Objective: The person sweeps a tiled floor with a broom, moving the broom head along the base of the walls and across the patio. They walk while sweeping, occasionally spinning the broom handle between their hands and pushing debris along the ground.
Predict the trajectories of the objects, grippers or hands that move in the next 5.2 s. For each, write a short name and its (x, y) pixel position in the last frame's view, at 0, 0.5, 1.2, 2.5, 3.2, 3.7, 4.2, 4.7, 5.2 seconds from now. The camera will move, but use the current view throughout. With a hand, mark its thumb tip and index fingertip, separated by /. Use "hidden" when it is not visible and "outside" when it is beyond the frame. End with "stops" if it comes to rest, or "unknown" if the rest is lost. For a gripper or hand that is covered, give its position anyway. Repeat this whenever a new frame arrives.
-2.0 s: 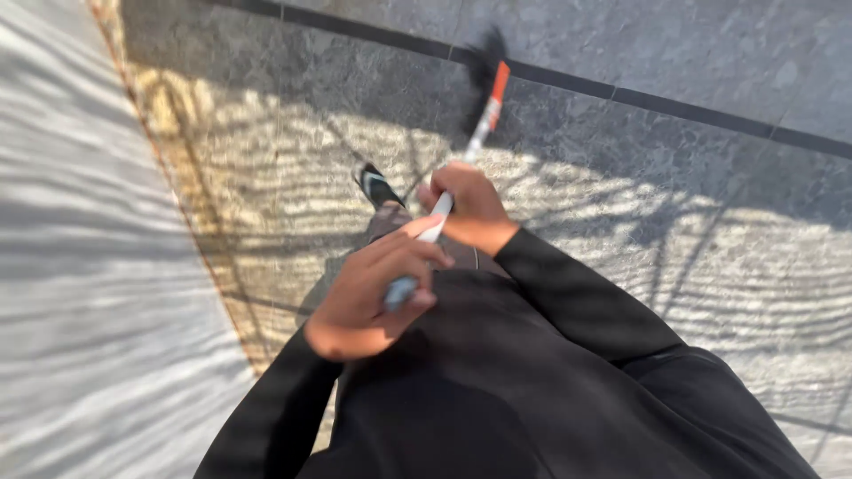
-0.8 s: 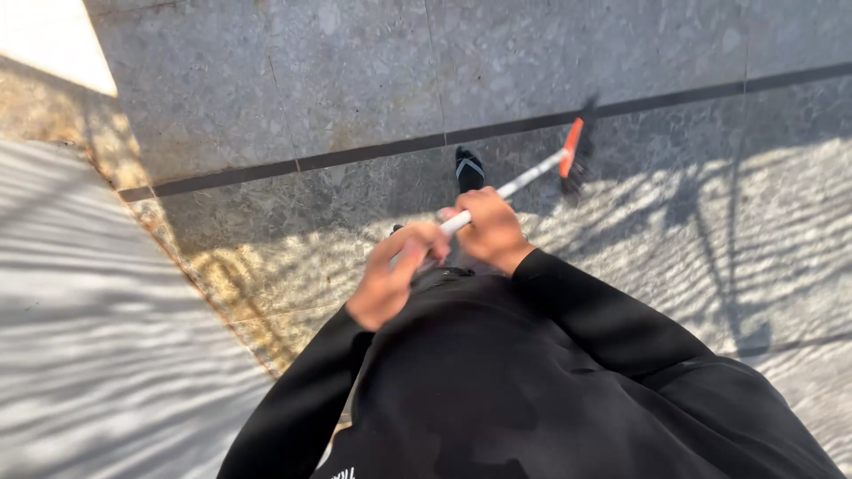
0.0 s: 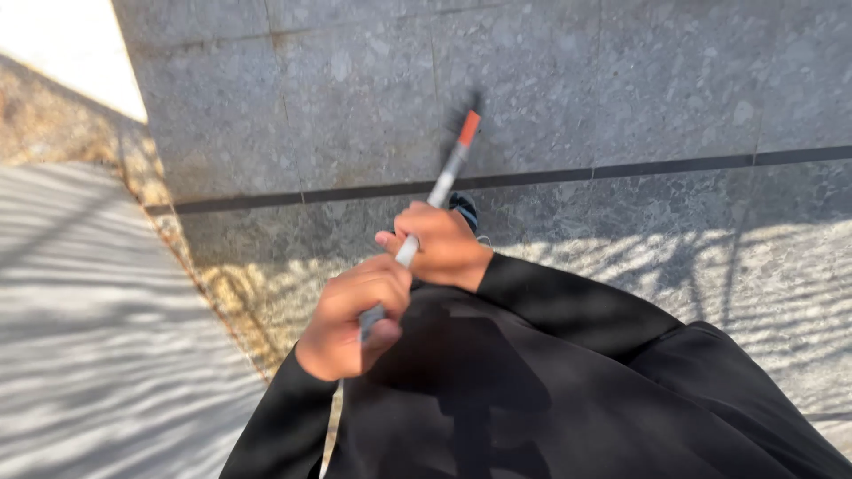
broom with white handle and orange head: (445, 180) (426, 165) (571, 42) (530, 11) (351, 90) (229, 206) (168, 152) (263, 76) outside
left hand: (408, 325)/(389, 317) (388, 230)/(384, 239) (473, 90)/(472, 104) (513, 56)/(520, 78) (307, 179)/(327, 199) (260, 230)/(274, 239) (197, 273)/(188, 288) (233, 132)/(246, 155) (166, 28)/(168, 12)
right hand: (381, 240)/(411, 243) (391, 216)/(401, 213) (472, 99)/(499, 109) (474, 97)/(492, 100) (364, 171)/(369, 157) (271, 233)/(284, 225) (217, 213)/(244, 203) (294, 149)/(311, 140) (227, 2)/(235, 29)

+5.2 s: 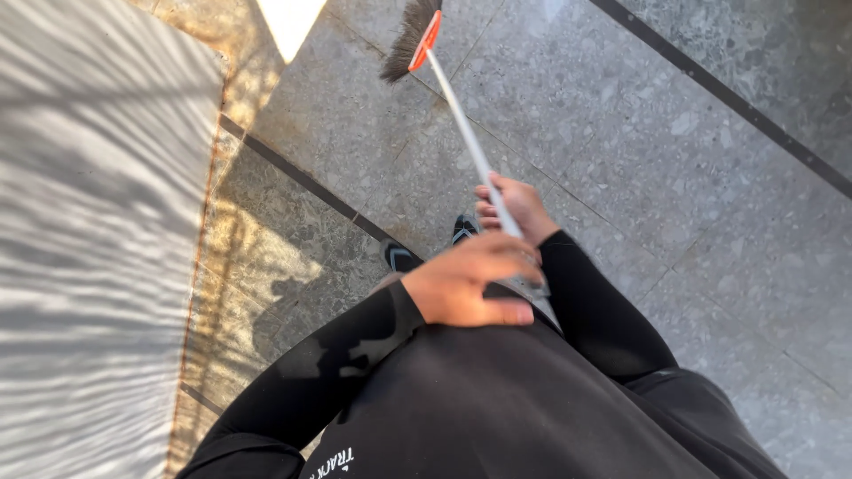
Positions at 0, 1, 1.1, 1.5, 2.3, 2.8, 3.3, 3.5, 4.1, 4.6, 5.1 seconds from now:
broom with white handle and orange head: (470, 140) (371, 122) (361, 97) (420, 147) (363, 55) (450, 118) outside outside (379, 28) (368, 45) (226, 28)
left hand: (523, 316)/(524, 291) (232, 154)/(242, 158) (218, 150)/(228, 153) (207, 129)/(215, 134) (193, 126)/(204, 130) (243, 102)/(251, 109) (254, 57)/(265, 68) (259, 51)/(269, 62) (207, 45)/(220, 54) (140, 95)/(152, 98) (81, 49)/(95, 51)
right hand: (493, 177)/(482, 192) (406, 172)/(403, 177) (387, 153)/(388, 158) (418, 190)/(421, 186) (386, 112)/(390, 105) (450, 141)/(453, 141) (441, 24)/(436, 25) (488, 43)/(491, 37) (423, 57)/(418, 63) (375, 78)/(381, 78) (255, 42)/(261, 46)

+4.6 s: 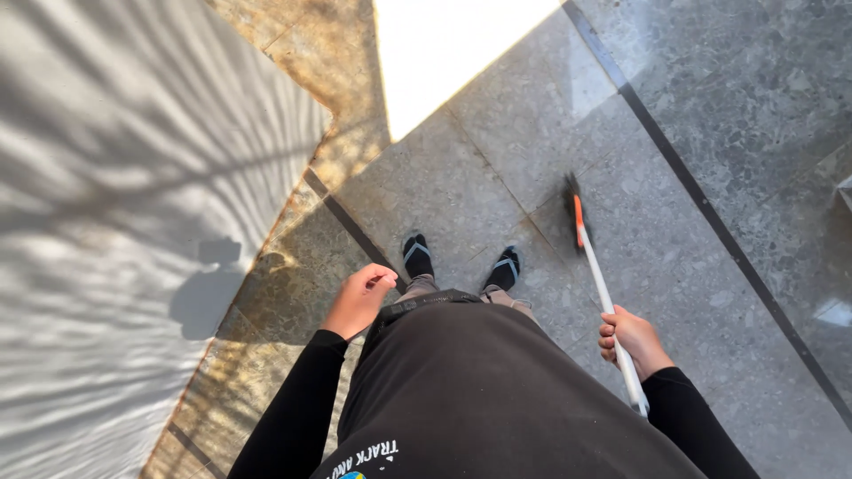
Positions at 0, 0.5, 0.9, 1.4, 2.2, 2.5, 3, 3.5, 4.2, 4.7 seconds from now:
broom with white handle and orange head: (596, 273) (441, 186) (547, 171) (607, 222) (737, 131) (654, 138) (589, 34) (545, 46) outside outside
left hand: (390, 278)/(393, 276) (350, 225)/(356, 224) (361, 216)/(365, 218) (431, 188)/(433, 190) (486, 142)/(486, 144) (482, 132)/(482, 135) (434, 73)/(433, 78) (365, 53)/(369, 61) (300, 35)/(309, 41) (270, 1)/(282, 11)
right hand: (605, 314)/(599, 304) (465, 208)/(479, 222) (573, 235)/(563, 220) (608, 241)/(605, 245) (707, 180)/(705, 180) (653, 174)/(653, 174) (625, 80)/(610, 75) (540, 59)/(552, 61) outside outside

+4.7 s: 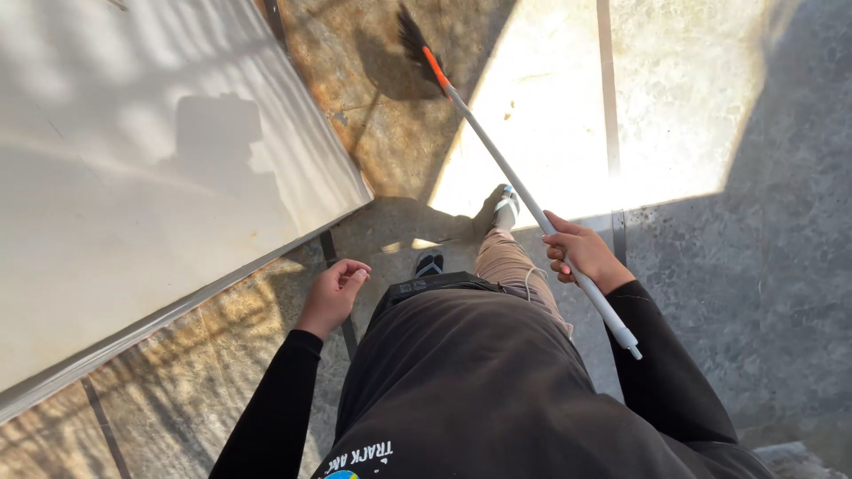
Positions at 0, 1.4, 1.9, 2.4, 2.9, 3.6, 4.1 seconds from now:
broom with white handle and orange head: (509, 173) (502, 75) (477, 58) (583, 111) outside outside outside
left hand: (363, 272)/(369, 273) (525, 275)/(524, 269) (567, 307)/(564, 301) (603, 290)/(601, 283) (634, 251)/(629, 247) (731, 121)/(719, 122) (813, 91)/(800, 92)
right hand: (547, 239)/(543, 212) outside/(537, 15) (517, 46)/(503, 43) (655, 47)/(630, 67) outside outside outside

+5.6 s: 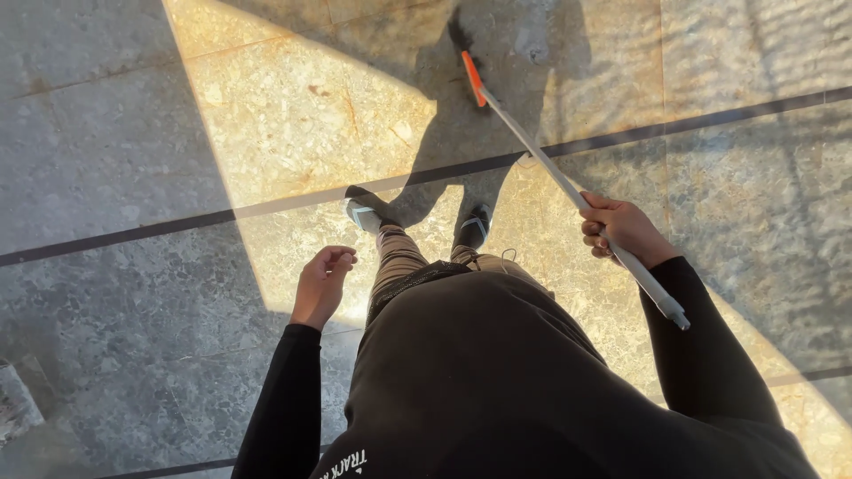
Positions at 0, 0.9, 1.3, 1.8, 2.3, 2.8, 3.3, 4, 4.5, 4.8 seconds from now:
broom with white handle and orange head: (543, 160) (703, 185) (599, 148) (554, 91) outside outside outside outside outside outside
left hand: (349, 258)/(354, 255) (437, 241)/(437, 240) (441, 212)/(443, 211) (412, 110)/(415, 117) (383, 38)/(388, 43) (409, 14)/(413, 22) outside outside outside outside
right hand: (586, 207)/(574, 199) (685, 241)/(681, 234) (656, 218)/(642, 214) (597, 121)/(606, 128) (654, 48)/(650, 54) outside outside outside outside outside

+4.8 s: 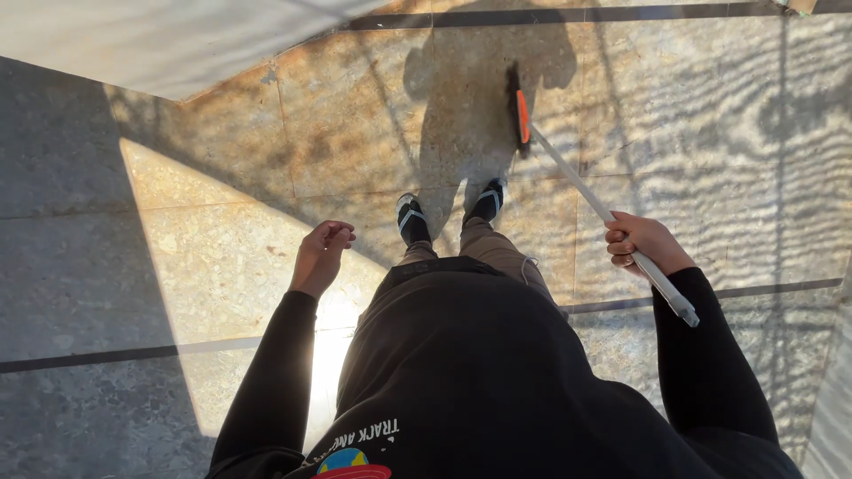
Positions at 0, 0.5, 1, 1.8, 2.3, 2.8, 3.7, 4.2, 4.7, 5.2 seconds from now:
broom with white handle and orange head: (583, 189) (529, 110) (718, 79) (637, 2) (735, 148) (571, 241) (808, 110) (731, 106) outside (657, 211)
left hand: (345, 232)/(351, 230) (362, 225)/(363, 223) (422, 178)/(423, 179) (389, 21)/(390, 28) outside outside outside outside outside outside
right hand: (614, 222)/(605, 216) (568, 139)/(556, 137) (726, 121)/(719, 117) (657, 31)/(648, 38) (678, 192)/(675, 189) (572, 234)/(576, 234) (785, 120)/(769, 125) (729, 88)/(710, 89) outside/(830, 46) (644, 197)/(647, 195)

